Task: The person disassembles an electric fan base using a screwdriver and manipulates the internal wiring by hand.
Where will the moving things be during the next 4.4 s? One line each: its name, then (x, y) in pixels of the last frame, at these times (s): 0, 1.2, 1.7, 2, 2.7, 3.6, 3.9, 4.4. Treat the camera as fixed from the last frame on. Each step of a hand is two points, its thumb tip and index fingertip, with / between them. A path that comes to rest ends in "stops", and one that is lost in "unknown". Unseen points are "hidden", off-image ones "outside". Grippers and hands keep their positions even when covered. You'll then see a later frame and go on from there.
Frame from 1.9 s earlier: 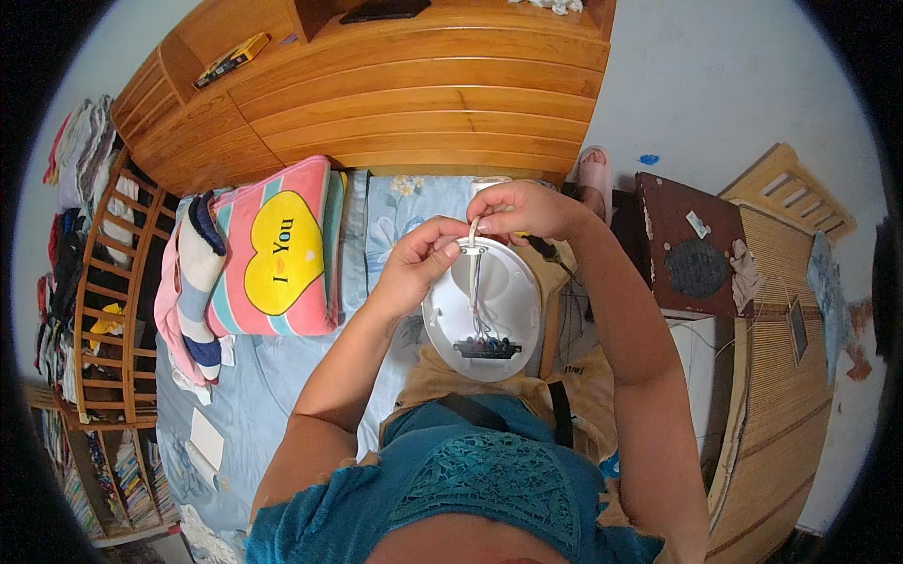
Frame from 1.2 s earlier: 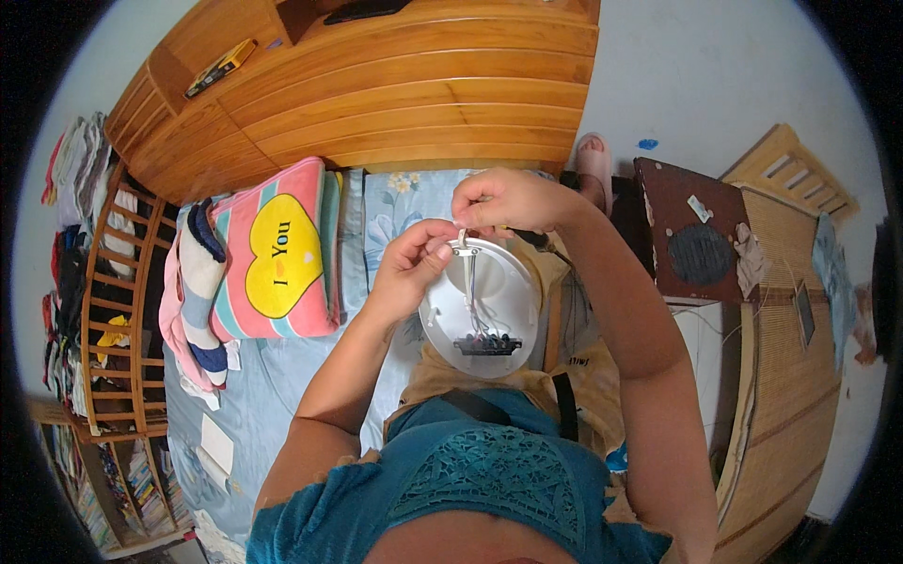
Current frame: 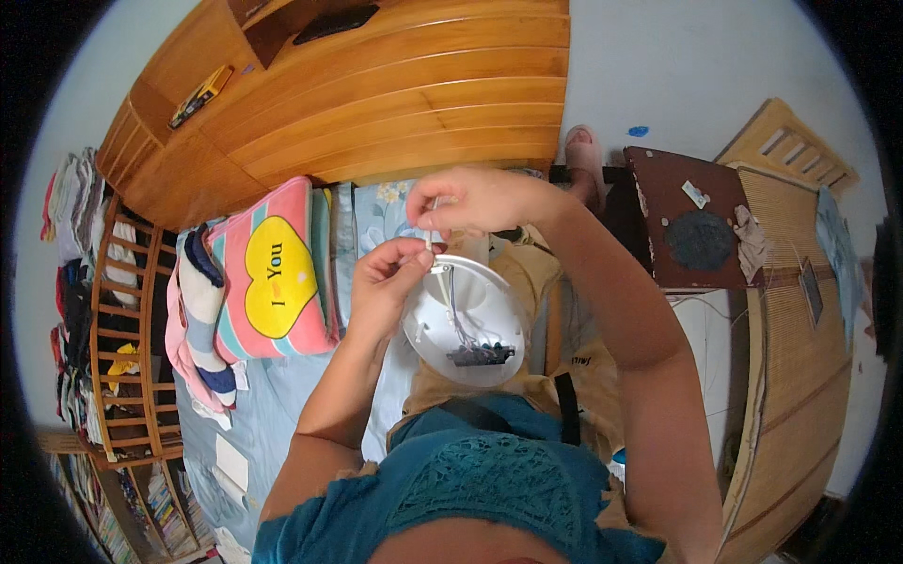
right hand: (426, 230)/(426, 229) (433, 197)/(422, 193) (430, 208)/(416, 200) (443, 222)/(416, 215) (432, 219)/(428, 225) (438, 220)/(426, 219) (441, 221)/(426, 219) (446, 220)/(429, 218)

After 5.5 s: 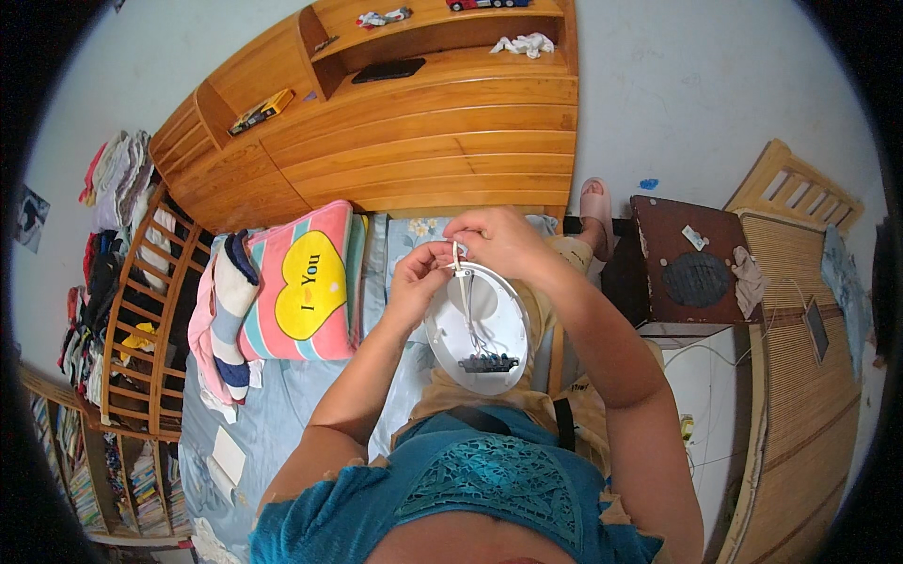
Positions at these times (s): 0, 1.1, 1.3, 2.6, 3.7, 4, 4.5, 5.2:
yellow and black screwdriver: hidden (532, 287) (540, 288) (515, 280) (520, 265) (526, 272) (536, 279) hidden
left hand: (450, 269)/(455, 253) (478, 270)/(483, 257) (479, 268)/(485, 255) (478, 278)/(472, 263) (485, 272)/(488, 255) (489, 270)/(496, 255) (486, 267)/(493, 260) (461, 256)/(462, 259)
right hand: (459, 236)/(452, 232) (495, 244)/(486, 231) (509, 241)/(498, 228) (501, 253)/(493, 231) (497, 235)/(492, 217) (496, 228)/(492, 221) (493, 237)/(488, 232) (498, 261)/(497, 254)

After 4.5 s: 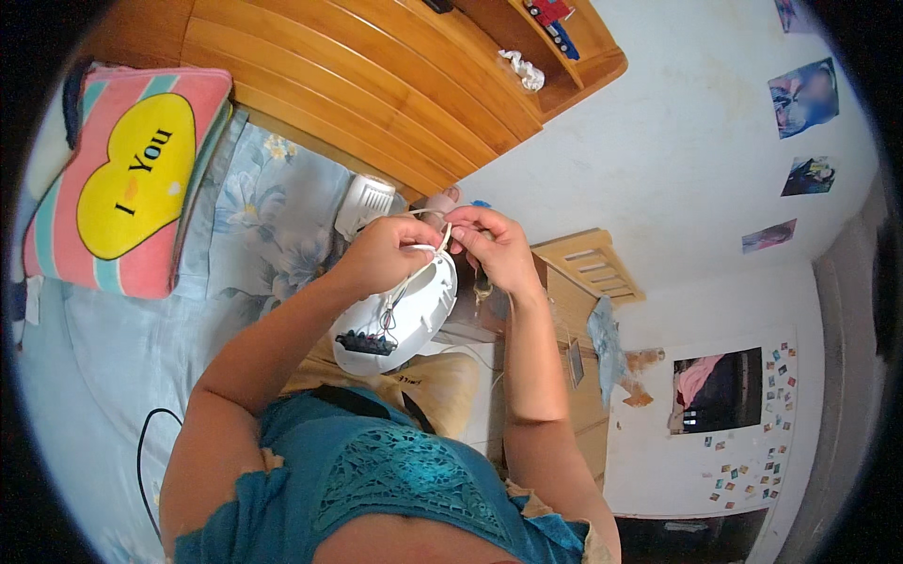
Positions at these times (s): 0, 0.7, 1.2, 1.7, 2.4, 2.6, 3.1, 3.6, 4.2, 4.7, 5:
white electric fan body with open base: (398, 310) (388, 309) (390, 308) (391, 307) (392, 306) (391, 307) (397, 308) (396, 302) (391, 303) (378, 300) (370, 297)
yellow and black screwdriver: (481, 286) hidden hidden hidden hidden (526, 298) (532, 301) (512, 302) (513, 295) (509, 333) (509, 333)
left hand: (434, 255)/(439, 250) (405, 231)/(399, 232) (393, 233)/(390, 236) (387, 230)/(385, 231) (388, 237)/(385, 238) (389, 240)/(386, 240) (388, 236)/(390, 240) (381, 239)/(378, 234) (375, 246)/(372, 233) (361, 236)/(357, 226) (358, 223)/(355, 213)
right hand: (455, 231)/(447, 222) (438, 252)/(432, 242) (434, 271)/(426, 264) (463, 269)/(458, 259) (456, 283)/(453, 264) (502, 272)/(506, 252) (536, 316)/(524, 309) (511, 321)/(504, 316) (502, 303)/(511, 302) (500, 321)/(508, 324) (468, 329)/(463, 328)

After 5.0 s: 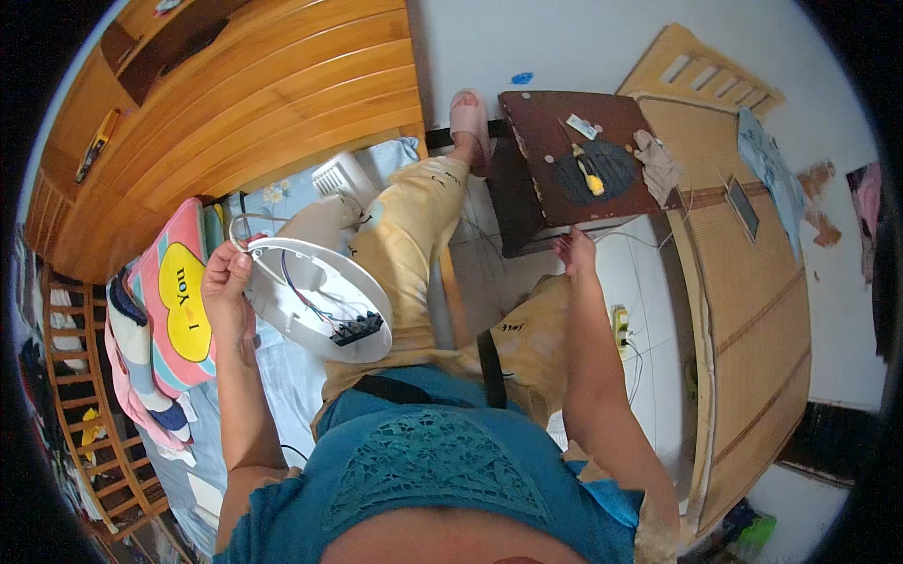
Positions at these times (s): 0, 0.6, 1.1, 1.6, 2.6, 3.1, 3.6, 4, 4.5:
white electric fan body with open base: (319, 293) (316, 287) (305, 284) (287, 273) (265, 255) (268, 256) (279, 262) (283, 277) (282, 281)
small dark brown wooden cabinet: (571, 168) (586, 173) (580, 198) (569, 203) (563, 202) (565, 200) (570, 190) (571, 172) (591, 167)
left hand: (244, 255)/(243, 247) (235, 248)/(235, 236) (228, 248)/(228, 236) (202, 263)/(200, 260) (175, 241)/(180, 241) (184, 241)/(185, 241) (200, 241)/(202, 232) (200, 245)/(202, 226) (201, 236)/(207, 215)
right hand: (573, 227)/(568, 228) (563, 216)/(558, 215) (600, 268)/(589, 267) (625, 299)/(611, 293) (632, 301)/(616, 305) (629, 299)/(615, 301) (624, 277)/(609, 279) (608, 240)/(595, 235) (588, 218)/(573, 211)

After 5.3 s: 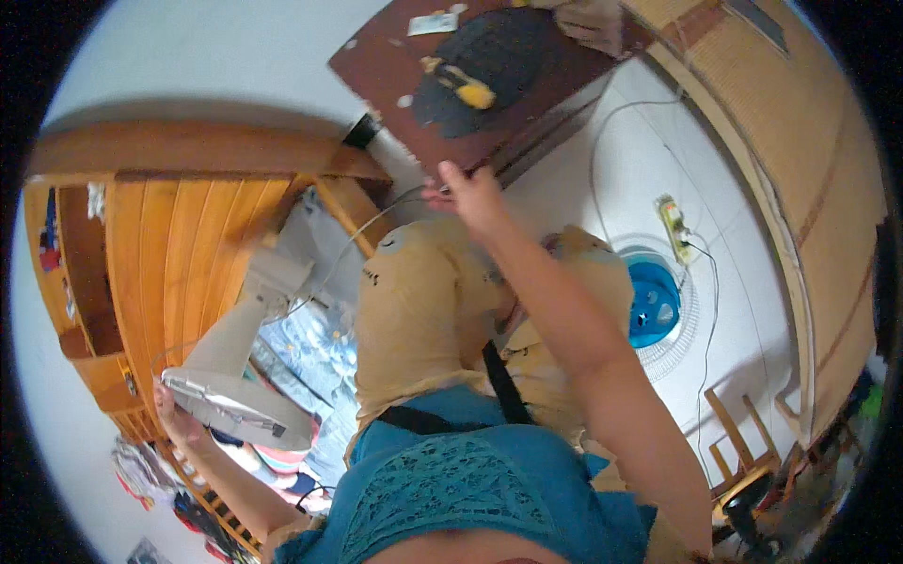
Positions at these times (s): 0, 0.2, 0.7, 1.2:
white electric fan body with open base: (231, 388) (231, 384) (220, 373) (208, 374)
small dark brown wooden cabinet: (477, 85) (482, 81) (468, 84) (442, 104)
left hand: (166, 391)/(167, 374) (163, 389)/(164, 368) (151, 379)/(155, 357) (145, 379)/(150, 354)
right hand: (443, 164)/(446, 160) (422, 168)/(432, 163) (355, 189)/(371, 187) (325, 208)/(331, 221)

